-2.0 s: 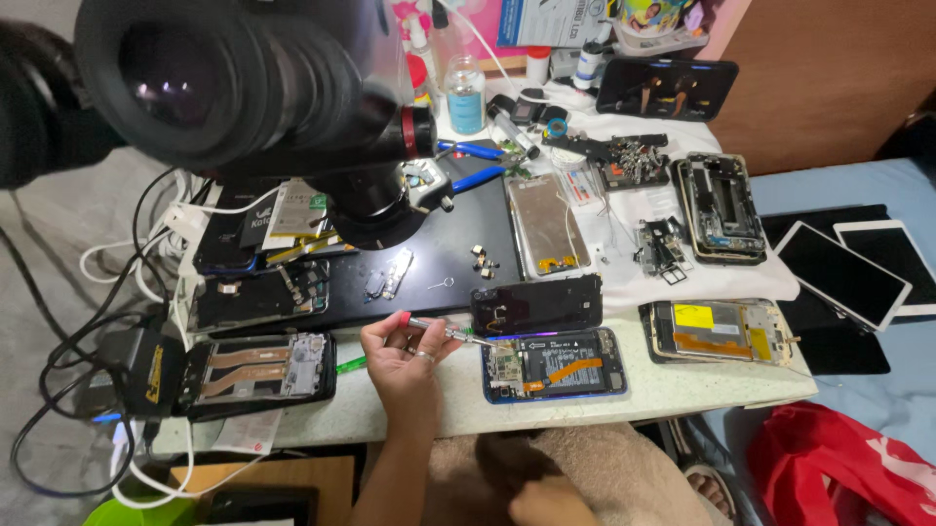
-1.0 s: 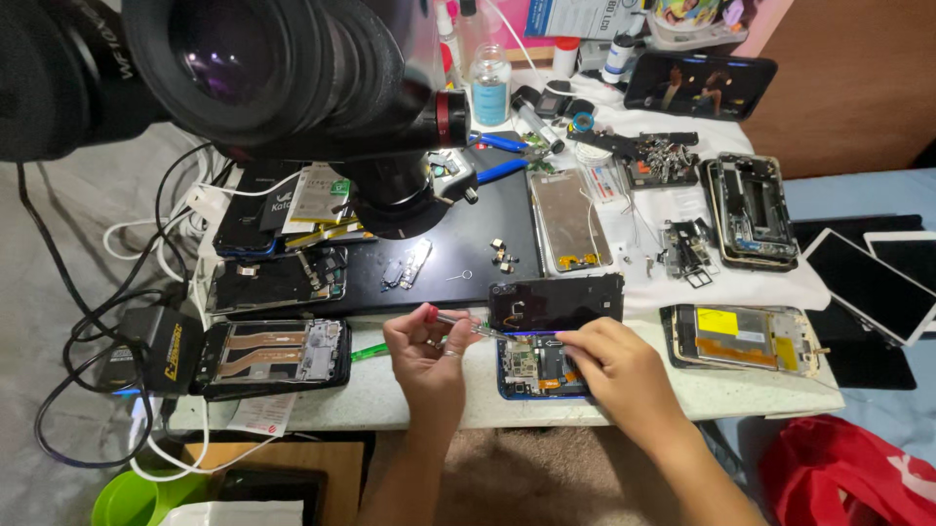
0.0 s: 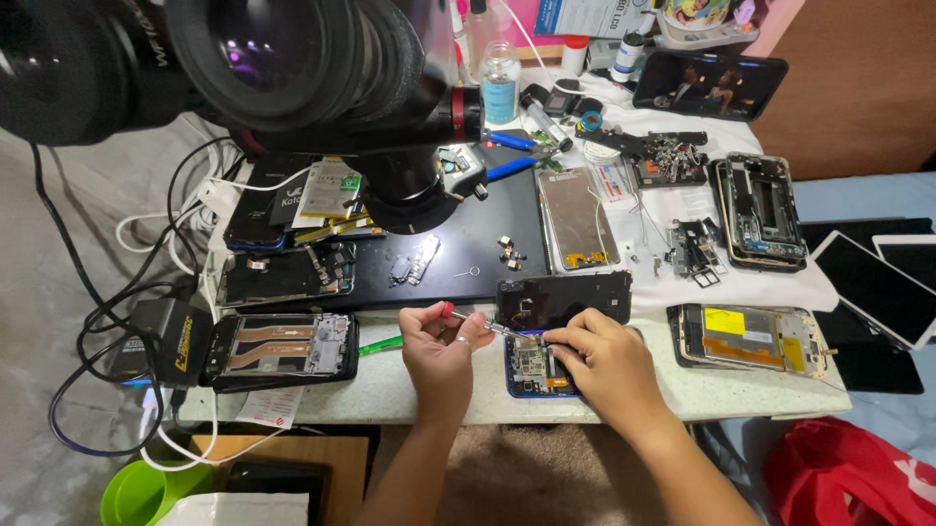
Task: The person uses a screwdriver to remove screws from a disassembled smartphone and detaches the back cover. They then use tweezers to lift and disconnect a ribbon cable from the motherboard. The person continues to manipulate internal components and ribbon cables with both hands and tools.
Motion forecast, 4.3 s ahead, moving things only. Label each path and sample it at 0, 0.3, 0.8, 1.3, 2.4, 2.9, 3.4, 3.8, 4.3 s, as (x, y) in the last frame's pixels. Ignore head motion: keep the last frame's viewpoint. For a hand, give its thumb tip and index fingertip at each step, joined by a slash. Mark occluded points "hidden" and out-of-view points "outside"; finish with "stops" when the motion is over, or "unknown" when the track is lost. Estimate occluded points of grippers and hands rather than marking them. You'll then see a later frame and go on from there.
silver precision screwdriver with red cap: (480, 321) (479, 320) (473, 322) (473, 322) (490, 368) (538, 397) (541, 402) (540, 408) (536, 408)
left hand: (475, 317)/(447, 309) (474, 318)/(445, 311) (468, 320)/(437, 315) (467, 319)/(436, 314) (487, 372)/(480, 364) (526, 391)/(531, 360) (529, 392)/(550, 373) (525, 392)/(544, 376) (528, 393)/(541, 381)
right hand: (553, 350)/(550, 340) (551, 353)/(552, 351) (555, 367)/(547, 355) (551, 359)/(546, 358) (550, 354)/(543, 341) (586, 367)/(558, 359) (552, 348)/(551, 342) (554, 361)/(558, 356) (554, 364)/(556, 358)

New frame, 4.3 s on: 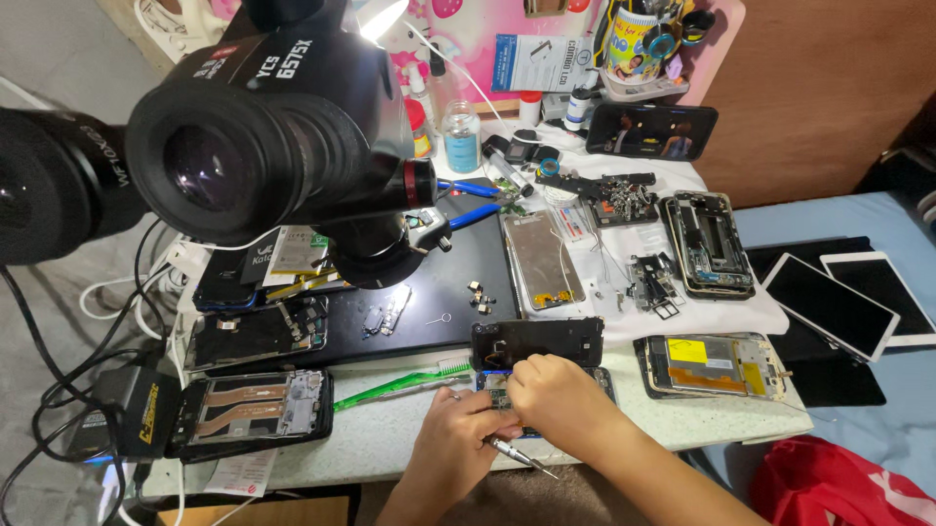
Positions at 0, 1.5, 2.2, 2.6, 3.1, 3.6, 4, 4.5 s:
right hand: (528, 405)/(529, 399) (534, 386)/(519, 369) (518, 386)/(520, 384) (518, 393)/(521, 389) (515, 388)/(518, 388) (518, 388)/(520, 388) (517, 390)/(518, 391) (522, 382)/(522, 377)

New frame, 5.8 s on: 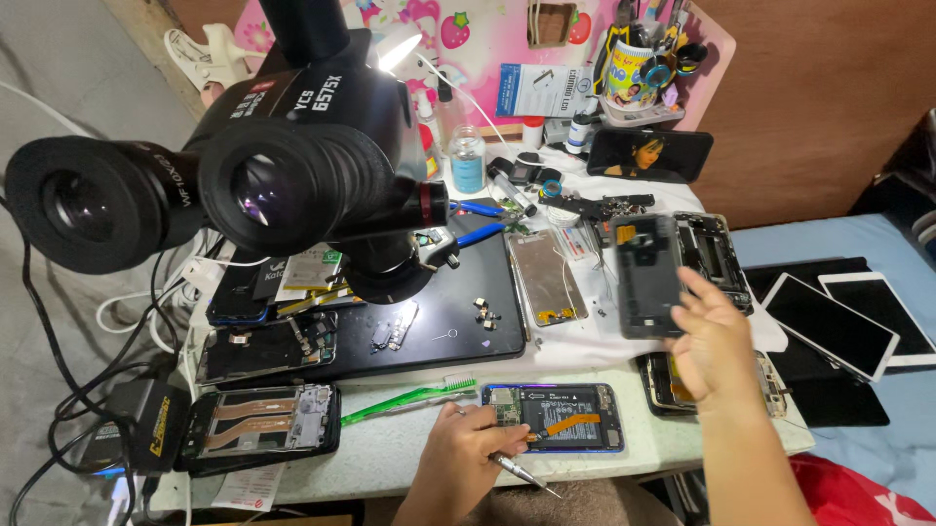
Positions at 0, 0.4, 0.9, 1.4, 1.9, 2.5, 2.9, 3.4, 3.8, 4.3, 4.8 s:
black phone back cover: (648, 276) (564, 265) (544, 275) (543, 276) (540, 277) (550, 277) (569, 261) (568, 269) (584, 260) (774, 239) (858, 241)
right hand: (677, 312)/(681, 272) (590, 286)/(595, 248) (569, 296)/(566, 256) (568, 301)/(560, 269) (567, 291)/(560, 275) (580, 294)/(581, 268) (591, 296)/(599, 264) (591, 302)/(598, 272) (603, 295)/(614, 267) (770, 283)/(773, 252) (836, 293)/(840, 262)

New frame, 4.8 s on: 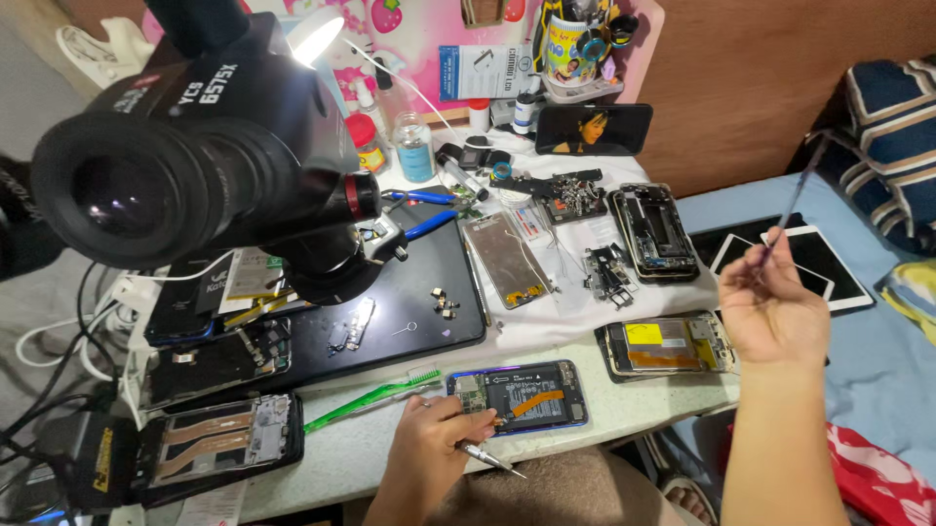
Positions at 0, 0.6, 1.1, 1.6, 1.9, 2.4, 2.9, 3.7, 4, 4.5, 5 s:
silver precision screwdriver with red cap: (483, 454) (482, 456) (483, 458) (481, 458) (483, 459) (483, 458) (484, 464) (484, 459) (481, 461) (482, 457) (445, 444)
black phone back cover: (790, 207) (692, 246) (699, 222) (658, 231) (654, 226) (648, 226) (646, 229) (651, 236) stops
left hand: (479, 437)/(491, 416) (482, 439)/(492, 417) (477, 438)/(489, 418) (484, 437)/(489, 418) (484, 438)/(490, 421) (487, 439)/(489, 421) (485, 442)/(489, 424) (486, 439)/(487, 423) (486, 440)/(487, 423) (484, 440)/(483, 421) (465, 422)/(465, 407)
right hand: (774, 259)/(777, 229) (696, 293)/(697, 259) (726, 257)/(727, 227) (685, 237)/(690, 226) (626, 255)/(678, 222) (633, 259)/(669, 216) (630, 247)/(679, 206) (504, 421)/(492, 381) (501, 415)/(503, 397) (577, 361)/(586, 337) (561, 427)/(515, 404)

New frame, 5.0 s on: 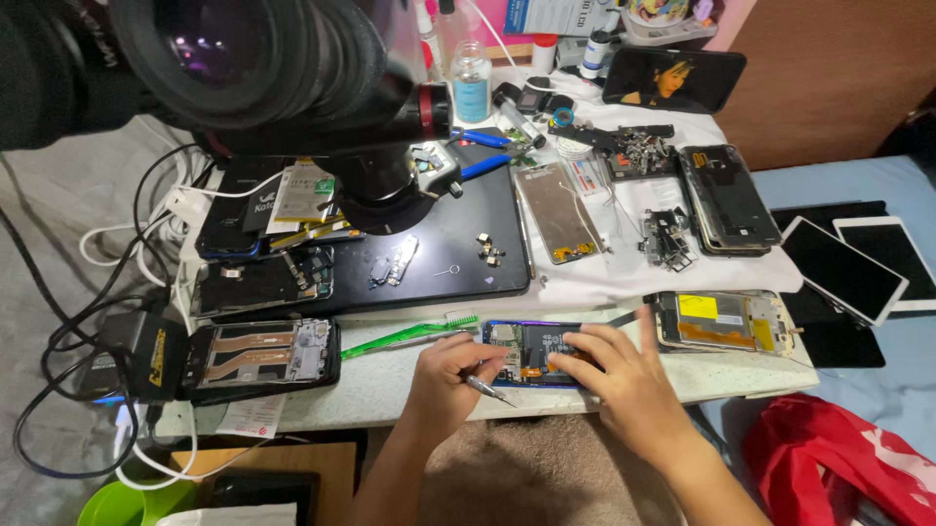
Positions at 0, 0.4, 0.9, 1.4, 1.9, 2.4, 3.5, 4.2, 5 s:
silver precision screwdriver with red cap: (480, 386) (477, 384) (467, 382) (477, 368) (484, 351) (480, 355) hidden hidden hidden
left hand: (501, 367)/(503, 352) (497, 367)/(501, 350) (492, 357)/(493, 344) (504, 371)/(490, 345) (486, 365)/(477, 348) (479, 362)/(473, 343) (510, 373)/(535, 356) (527, 373)/(527, 367) (521, 370)/(528, 364)
right hand: (598, 383)/(554, 356) (550, 394)/(550, 369) (563, 400)/(521, 365) (559, 398)/(519, 380) (558, 392)/(532, 380) (559, 392)/(533, 378) (563, 393)/(531, 378) stops

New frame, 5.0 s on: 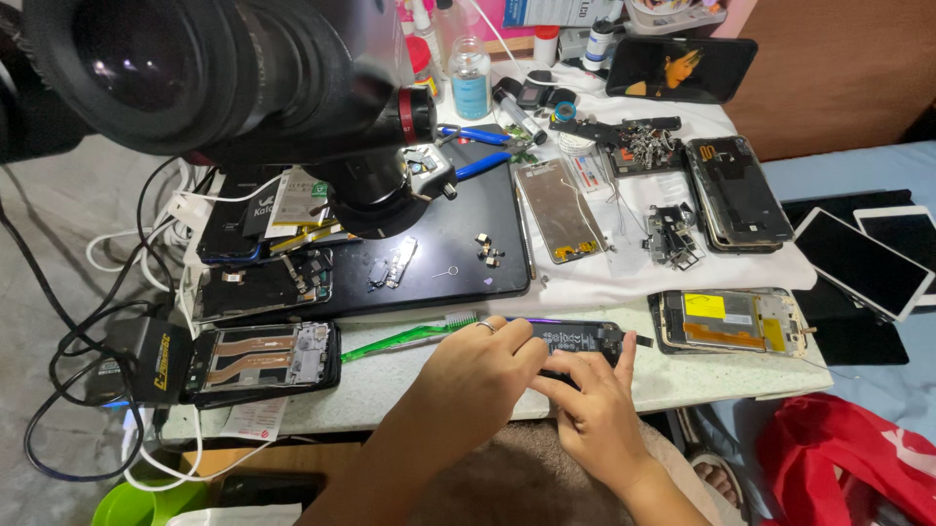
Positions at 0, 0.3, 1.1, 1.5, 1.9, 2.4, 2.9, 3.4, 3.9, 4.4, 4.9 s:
left hand: (518, 377)/(525, 372) (516, 379)/(522, 374) (514, 382)/(523, 377) (516, 374)/(520, 366) (513, 376)/(520, 369) (522, 385)/(528, 379) (517, 393)/(523, 383) (530, 392)/(531, 378) (520, 390)/(523, 377) (530, 379)/(527, 371) (524, 375)/(524, 367)
right hand: (564, 402)/(525, 380) (565, 402)/(525, 381) (563, 403)/(526, 382) (558, 399)/(526, 381) (557, 398)/(526, 380) (557, 403)/(534, 385) (556, 401)/(539, 387) (558, 403)/(543, 390) (556, 402)/(537, 386) stops

